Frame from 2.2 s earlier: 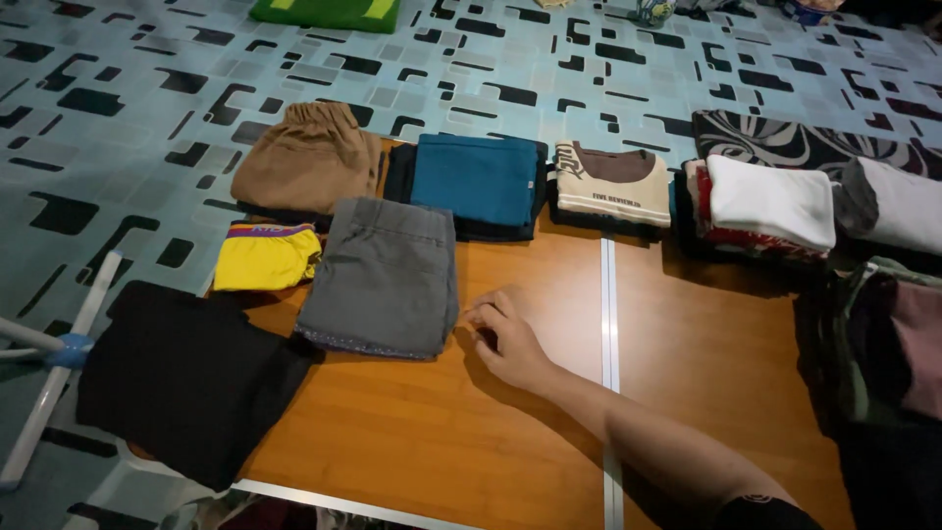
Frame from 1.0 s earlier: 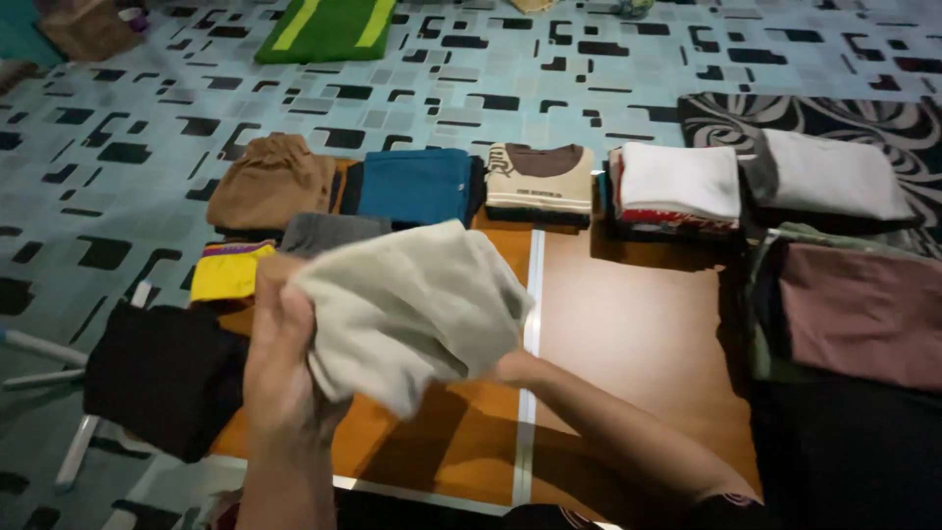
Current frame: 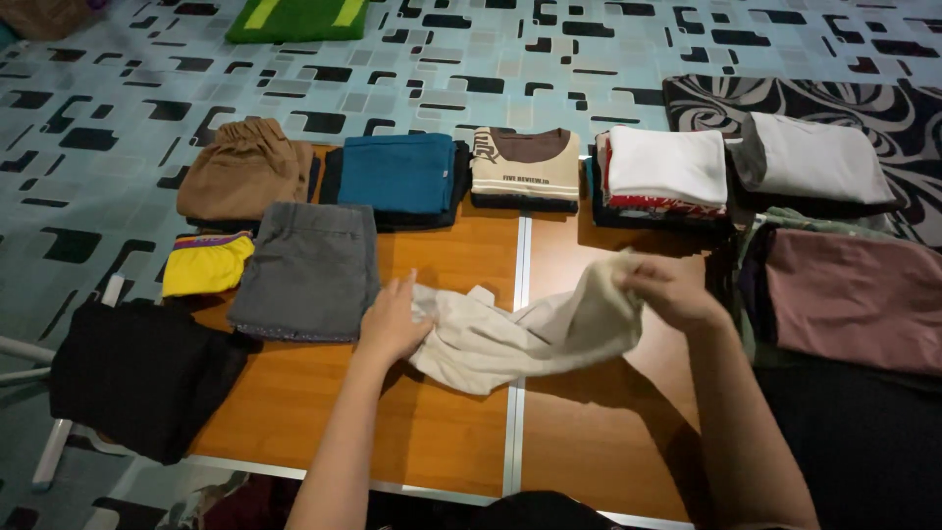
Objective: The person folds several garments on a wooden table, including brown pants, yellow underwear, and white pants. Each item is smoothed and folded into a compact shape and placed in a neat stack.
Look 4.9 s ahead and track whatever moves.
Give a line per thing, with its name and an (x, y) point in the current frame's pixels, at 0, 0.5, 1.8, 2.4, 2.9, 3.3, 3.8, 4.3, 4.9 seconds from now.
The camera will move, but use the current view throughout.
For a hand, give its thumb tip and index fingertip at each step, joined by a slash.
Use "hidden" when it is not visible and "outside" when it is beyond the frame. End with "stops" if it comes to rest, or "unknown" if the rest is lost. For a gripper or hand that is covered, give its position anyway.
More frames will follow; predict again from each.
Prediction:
cream white pants: (508, 336) (514, 296) (454, 340) (457, 354) (473, 352) (474, 349) (476, 350) (479, 349) (475, 376)
left hand: (429, 322)/(418, 279) (381, 339)/(373, 313) (373, 412)/(356, 378) (358, 423)/(347, 403) (421, 423)/(411, 396) (464, 451)/(430, 379) (472, 469)/(430, 376) (422, 471)/(418, 461) (411, 460)/(416, 463)
right hand: (606, 277)/(620, 298) (693, 219)/(689, 220) (627, 291)/(633, 295) (653, 307)/(651, 307) (576, 336)/(559, 321) (573, 362)/(579, 316) (495, 443)/(474, 395) (567, 395)/(568, 333) (644, 381)/(634, 351)

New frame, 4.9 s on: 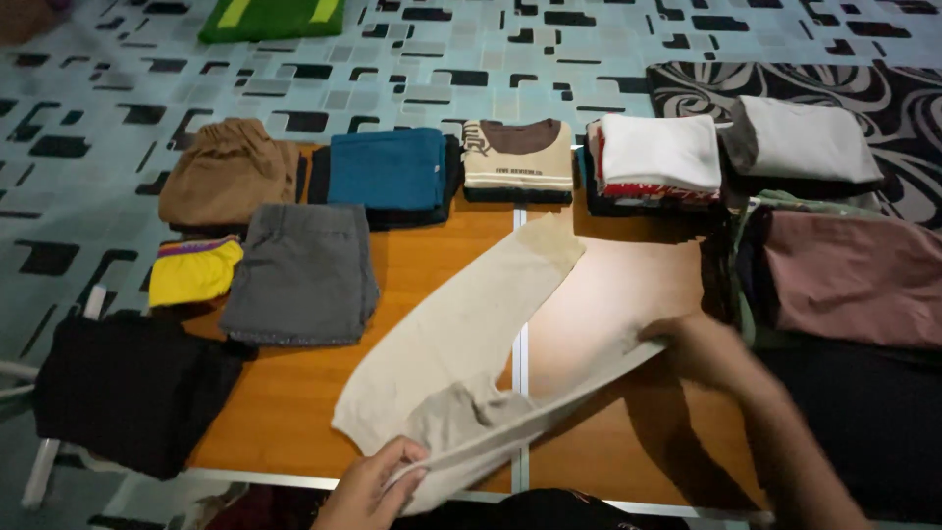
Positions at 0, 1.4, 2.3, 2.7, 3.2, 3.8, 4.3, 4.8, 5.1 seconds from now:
cream white pants: (478, 375) (491, 330) stops
left hand: (419, 465)/(423, 467) (339, 457)/(322, 463) (466, 369)/(437, 328) (465, 356)/(438, 326) (386, 351)/(381, 344) (434, 340)/(438, 327) (507, 334)/(514, 303) stops
right hand: (648, 371)/(636, 342) (613, 217)/(619, 204) (489, 338)/(478, 300) (562, 273)/(558, 243) (587, 256)/(586, 240) (556, 279)/(566, 267) (511, 380)/(517, 362) (498, 379)/(508, 374) (514, 397)/(527, 396)

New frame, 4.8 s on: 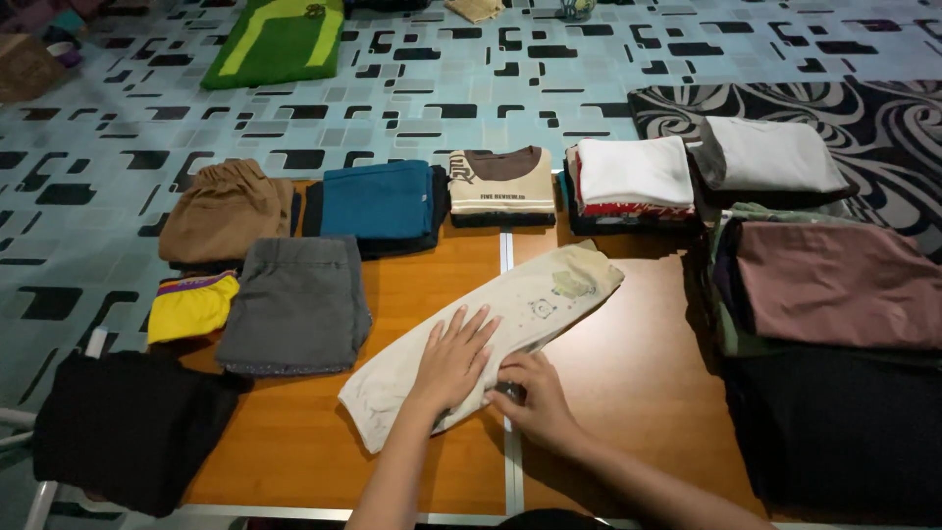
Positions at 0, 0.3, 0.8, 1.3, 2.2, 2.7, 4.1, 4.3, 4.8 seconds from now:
left hand: (489, 349)/(498, 319) (490, 350)/(497, 319) (455, 364)/(450, 335) (368, 390)/(354, 381) (354, 387)/(349, 385) (375, 386)/(360, 369) (475, 404)/(418, 349) (484, 409)/(418, 349) (480, 422)/(413, 356)
right hand: (485, 394)/(494, 389) (502, 412)/(514, 410) (562, 312)/(571, 284) (580, 263)/(591, 251) (575, 242)/(584, 237) (580, 249)/(593, 247) (521, 297)/(519, 266) (482, 337)/(485, 288) (515, 301)/(511, 267)

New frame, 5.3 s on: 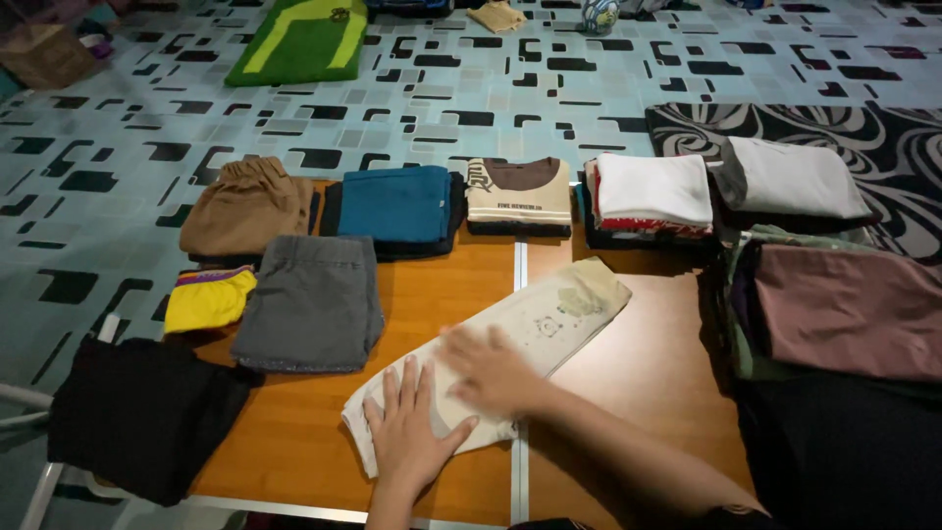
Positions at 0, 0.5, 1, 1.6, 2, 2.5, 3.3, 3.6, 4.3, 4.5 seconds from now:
left hand: (473, 419)/(426, 362) (413, 430)/(354, 414) (397, 424)/(368, 417) (399, 430)/(346, 395) (464, 389)/(448, 348) (479, 417)/(423, 355) (442, 397)/(422, 359) (443, 398)/(419, 359) (437, 398)/(421, 358) (435, 398)/(419, 358)
right hand: (448, 386)/(436, 343) (538, 302)/(545, 267) (538, 301)/(545, 267) (539, 302)/(547, 267) (463, 387)/(454, 345) (504, 343)/(505, 300) (449, 394)/(449, 330) (494, 340)/(489, 297) (468, 369)/(454, 328) (522, 310)/(521, 276)

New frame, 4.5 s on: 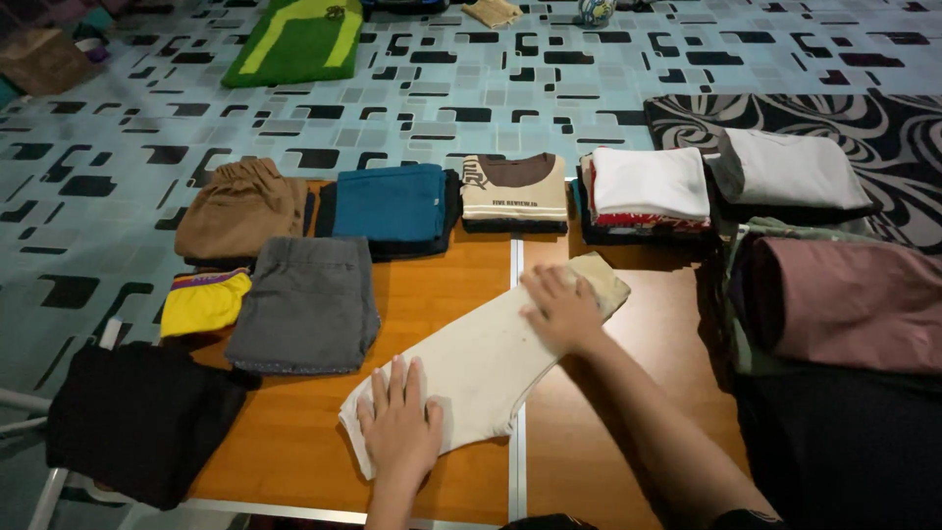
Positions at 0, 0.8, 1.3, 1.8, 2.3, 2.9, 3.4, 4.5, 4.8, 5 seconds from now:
cream white pants: (478, 364) (478, 366) (474, 371) (476, 370) (473, 369) (470, 370) (475, 371) (525, 357) (523, 358) (518, 352)
left hand: (431, 400)/(415, 360) (431, 392)/(409, 357) (421, 400)/(396, 365) (423, 399)/(396, 365) (421, 404)/(395, 369) (395, 411)/(375, 381) (370, 416)/(370, 382) (463, 377)/(456, 377) (463, 378)/(455, 381) (458, 383)/(447, 390)
right hand: (518, 310)/(517, 275) (525, 306)/(530, 269) (469, 361)/(456, 320) (449, 386)/(438, 335) (512, 309)/(516, 275) (485, 342)/(477, 302) (418, 504)/(403, 407) (550, 348)/(550, 335) (522, 353)/(541, 309) (472, 402)/(476, 351)

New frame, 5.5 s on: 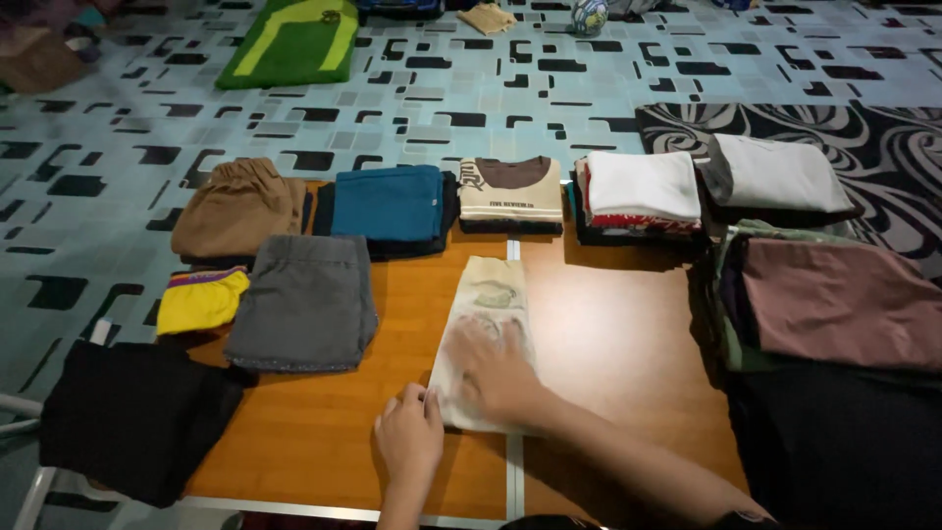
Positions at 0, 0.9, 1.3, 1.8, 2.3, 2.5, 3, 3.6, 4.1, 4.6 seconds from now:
cream white pants: (492, 353) (480, 358) (479, 361) (480, 365) (478, 362) (479, 364) (478, 362) (486, 359) (479, 361) (466, 317)
left hand: (432, 391)/(426, 405) (466, 391)/(460, 349) (463, 394)/(452, 354) (471, 384)/(462, 344) (467, 386)/(458, 345) (466, 386)/(457, 347) (466, 387)/(458, 346) (427, 389)/(454, 351) (436, 425)/(456, 364) (437, 346)/(434, 349)
right hand: (447, 384)/(443, 340) (475, 381)/(464, 348) (493, 376)/(488, 335) (494, 374)/(487, 334) (490, 375)/(489, 332) (479, 382)/(479, 337) (479, 381)/(485, 332) (547, 353)/(512, 318) (528, 377)/(501, 363) (497, 304)/(503, 297)

